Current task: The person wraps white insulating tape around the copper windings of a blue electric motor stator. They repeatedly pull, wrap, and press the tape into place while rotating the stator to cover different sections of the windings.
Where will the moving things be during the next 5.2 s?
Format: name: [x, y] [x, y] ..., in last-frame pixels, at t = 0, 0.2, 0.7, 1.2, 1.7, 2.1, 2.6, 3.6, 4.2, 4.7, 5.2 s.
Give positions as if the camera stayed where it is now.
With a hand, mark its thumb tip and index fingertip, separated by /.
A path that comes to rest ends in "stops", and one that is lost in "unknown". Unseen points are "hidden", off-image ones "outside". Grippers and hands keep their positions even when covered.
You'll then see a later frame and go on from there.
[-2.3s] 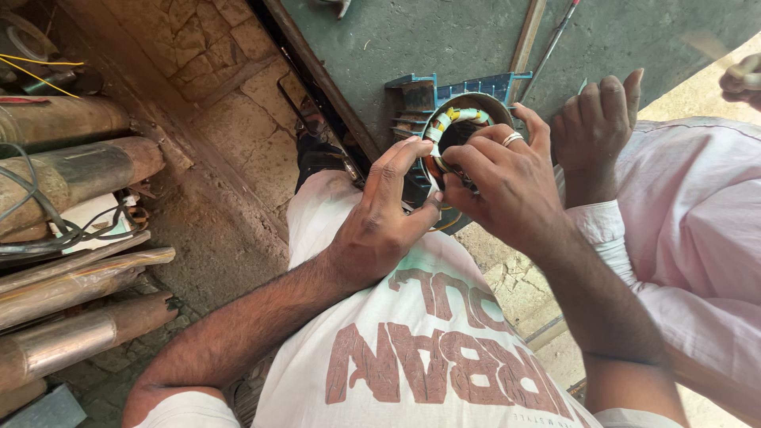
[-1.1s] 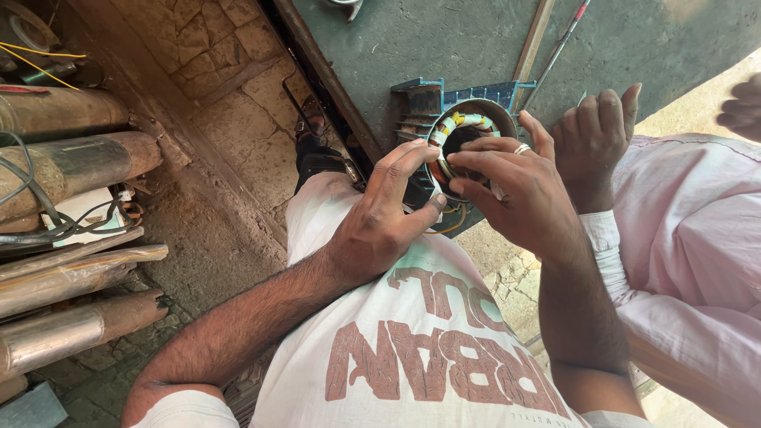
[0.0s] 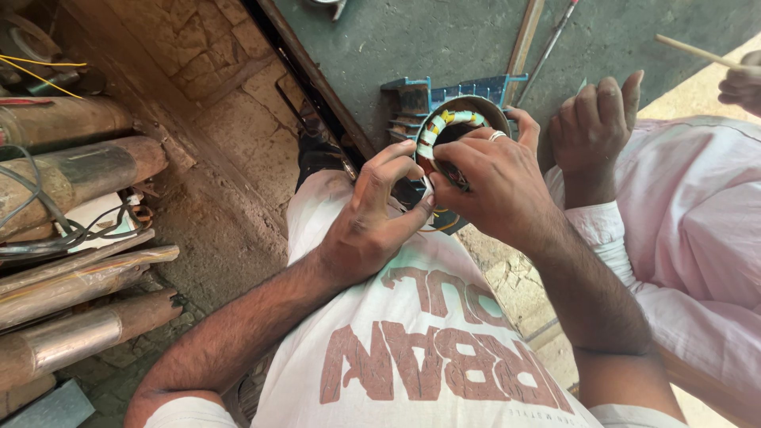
blue electric motor stator: [459, 138] [458, 142] [489, 132] [484, 138] [485, 140] [485, 139] [477, 145] [483, 135] stops
strip of white insulating tape: [427, 187] [427, 193] [464, 192] [461, 200] [479, 187] [472, 211] [459, 206] [445, 210] stops
left hand: [426, 214]/[423, 210] [427, 221]/[430, 212] [479, 182]/[456, 173] [448, 184]/[471, 156] [440, 186]/[468, 174] [427, 196]/[472, 143] [406, 167]/[466, 144] [437, 208]/[441, 202] [439, 211]/[444, 199] stops
right hand: [432, 185]/[437, 163] [430, 187]/[432, 165] [461, 195]/[466, 158] [464, 181]/[471, 179] [487, 169]/[487, 163] [466, 202]/[478, 197] [465, 192]/[478, 195] [480, 183]/[489, 173] [473, 184]/[485, 175] [473, 178]/[480, 170] [468, 189]/[466, 170]

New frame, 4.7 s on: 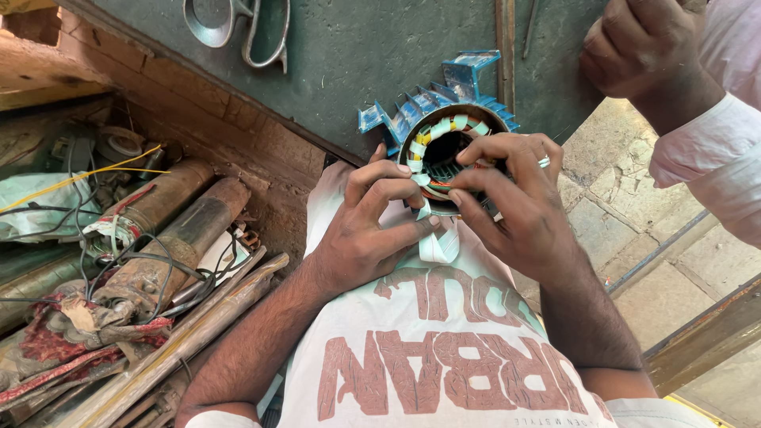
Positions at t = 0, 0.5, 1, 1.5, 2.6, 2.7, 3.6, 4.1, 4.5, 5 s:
blue electric motor stator: [449, 143] [450, 146] [452, 146] [452, 146] [448, 138] [449, 144] [449, 137] [444, 149] [450, 144] [420, 133]
strip of white insulating tape: [435, 238] [433, 237] [434, 238] [437, 237] [434, 232] [433, 235] [430, 223] [426, 224] [432, 230] [404, 225]
long green-handled screwdriver: [530, 26] [530, 26] [530, 26] [530, 26] [530, 26] [530, 26] [530, 26] outside [543, 84] [567, 212]
left hand: [433, 238]/[429, 233] [432, 238]/[431, 228] [435, 239]/[426, 233] [429, 234]/[432, 226] [433, 227]/[437, 224] [434, 228]/[437, 225] [425, 220]/[431, 214] [417, 215]/[432, 206] [409, 237]/[428, 225] [386, 218]/[410, 215]
right hand: [454, 196]/[457, 187] [452, 209]/[438, 195] [454, 195]/[444, 189] [448, 198]/[445, 188] [466, 204]/[465, 177] [498, 135]/[517, 122] [569, 41]/[584, 56] [556, 18]/outside unknown

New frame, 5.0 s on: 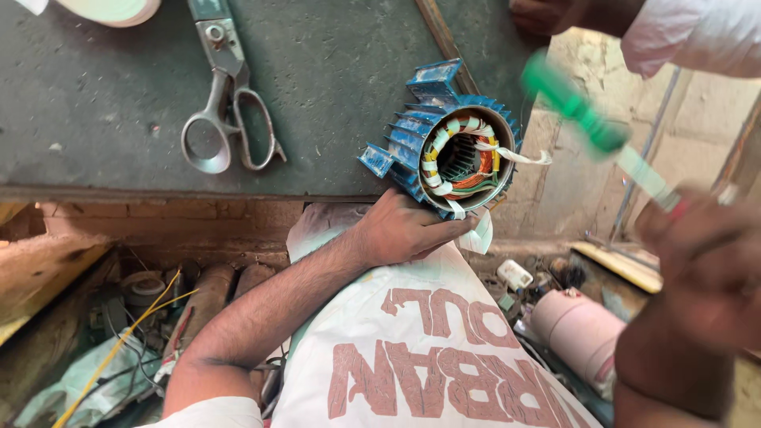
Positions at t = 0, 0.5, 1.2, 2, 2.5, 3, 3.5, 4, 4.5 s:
blue electric motor stator: [455, 149] [445, 154] [443, 142] [446, 149] [444, 146] [452, 183] stops
strip of white insulating tape: [473, 231] [469, 234] [472, 222] [474, 227] [467, 228] [476, 259] [505, 309] [499, 299] [489, 279]
long green-handled screwdriver: [630, 160] [509, 230] [536, 230] [527, 245] [565, 129] [469, 59] stops
left hand: [453, 231]/[475, 220] [441, 229]/[471, 218] [440, 232]/[469, 215] [442, 231]/[472, 215] [444, 247]/[464, 228] [493, 306]/[510, 282] [537, 381]/[552, 348] [518, 352]/[529, 337] [476, 272]/[481, 259]
right hand: [659, 194]/[635, 207] [551, 278]/[560, 273] [551, 294]/[569, 300] [584, 315]/[602, 326] [544, 146]/[564, 155] [538, 66]/[523, 75] [499, 265]/[476, 277] [484, 269]/[490, 275] [493, 275]/[495, 264]

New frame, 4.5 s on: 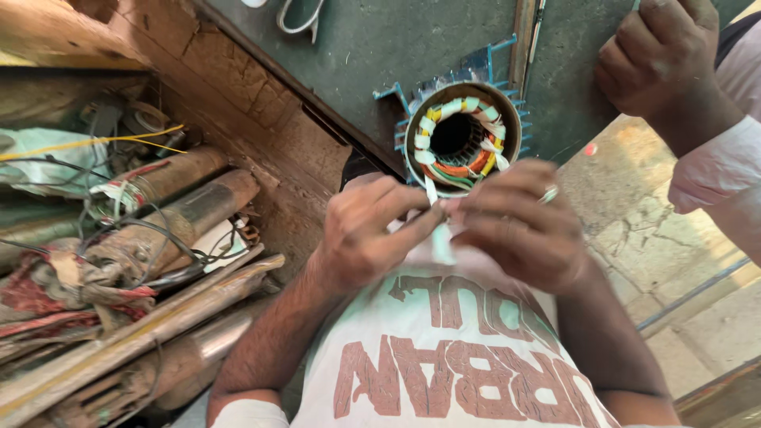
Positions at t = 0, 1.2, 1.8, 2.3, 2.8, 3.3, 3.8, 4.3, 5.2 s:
blue electric motor stator: [458, 128] [487, 123] [498, 115] [469, 114] [469, 113] [450, 122] [449, 113] [451, 112] [452, 121]
strip of white insulating tape: [440, 232] [508, 210] [519, 206] [480, 189] [486, 177] [559, 223] [541, 182] [538, 165] [502, 197]
left hand: [432, 219]/[445, 207] [449, 187]/[451, 71] [465, 192]/[468, 62] [458, 210]/[454, 159] [463, 175]/[450, 174] [441, 157]/[434, 163] [436, 167]/[434, 166] [443, 175]/[443, 168] [441, 168]/[447, 158]
right hand: [446, 234]/[454, 220] [501, 206]/[486, 208] [512, 200]/[505, 205] [480, 204]/[485, 197] [465, 196]/[476, 192] [482, 201]/[486, 207] [595, 185]/[582, 201] [504, 211]/[505, 208] [506, 216]/[508, 196]

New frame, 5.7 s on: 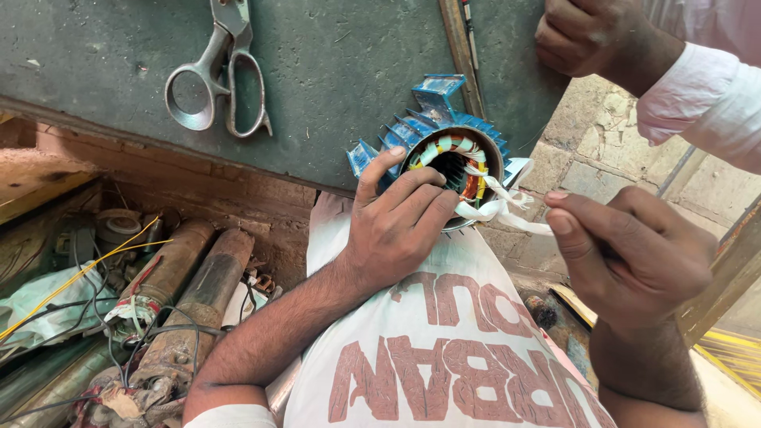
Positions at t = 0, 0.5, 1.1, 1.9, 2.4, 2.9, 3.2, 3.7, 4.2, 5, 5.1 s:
blue electric motor stator: [446, 159] [437, 144] [431, 147] [430, 151] [427, 151] [428, 149] [430, 150] [433, 150] [426, 143] [453, 164] [455, 165]
strip of white insulating tape: [509, 219] [485, 197] [465, 221] [462, 224] [460, 223] [461, 226] [463, 228] [463, 228] [466, 210] [474, 206] [475, 206]
left hand: [453, 204]/[452, 197] [444, 209]/[450, 203] [437, 191]/[453, 206] [437, 199]/[459, 213] [442, 201]/[439, 218] [437, 221]/[452, 213] [437, 227]/[450, 214] [432, 232]/[446, 220] [432, 213]/[442, 202] [448, 210]/[449, 189] [448, 210]/[450, 188]
right hand: [553, 206]/[564, 190] [527, 191]/[539, 166] [478, 216]/[482, 193] [471, 215]/[476, 192] [472, 220]/[472, 198] [477, 213]/[463, 180] [471, 207]/[459, 183] [468, 197]/[454, 177] [455, 182]/[451, 170] [483, 181]/[471, 176] [482, 180]/[472, 176]

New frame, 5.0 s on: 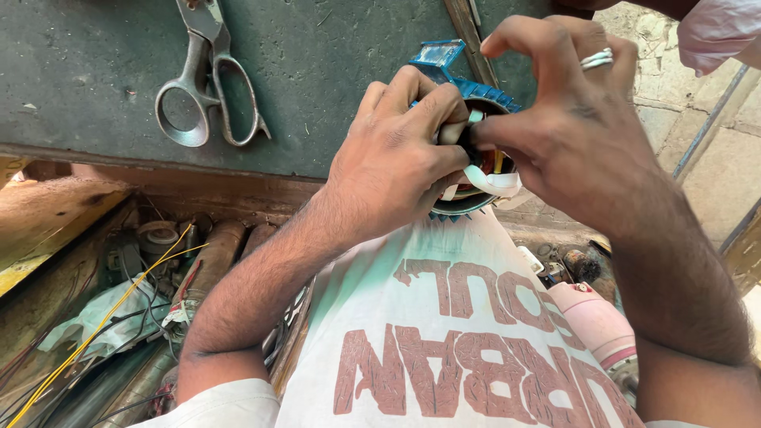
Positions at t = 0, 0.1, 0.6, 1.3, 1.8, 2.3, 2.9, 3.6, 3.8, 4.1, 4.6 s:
blue electric motor stator: [461, 137] [464, 138] [467, 138] [471, 134] [459, 128] [437, 128] [446, 112] [473, 123] [479, 126] stops
strip of white insulating tape: [490, 183] [490, 183] [485, 182] [463, 186] [504, 158] [472, 250] [471, 176] [469, 123] [472, 131] [476, 148] [474, 152]
left hand: [460, 190]/[459, 166] [460, 190]/[460, 165] [460, 189]/[460, 165] [450, 180]/[450, 163] [453, 164]/[449, 158] [445, 162]/[442, 149] [456, 166]/[451, 150] [469, 162]/[454, 147] [466, 158]/[454, 151] [462, 165]/[448, 164] [462, 170]/[454, 165]
right hand: [499, 152]/[484, 148] [498, 152]/[485, 148] [485, 159]/[468, 152] [453, 220]/[444, 215] [478, 218]/[471, 216] [507, 232]/[494, 202] [507, 200]/[538, 143] [499, 128]/[515, 82] [477, 138]/[491, 79] [497, 130]/[491, 88] [486, 157]/[477, 106]

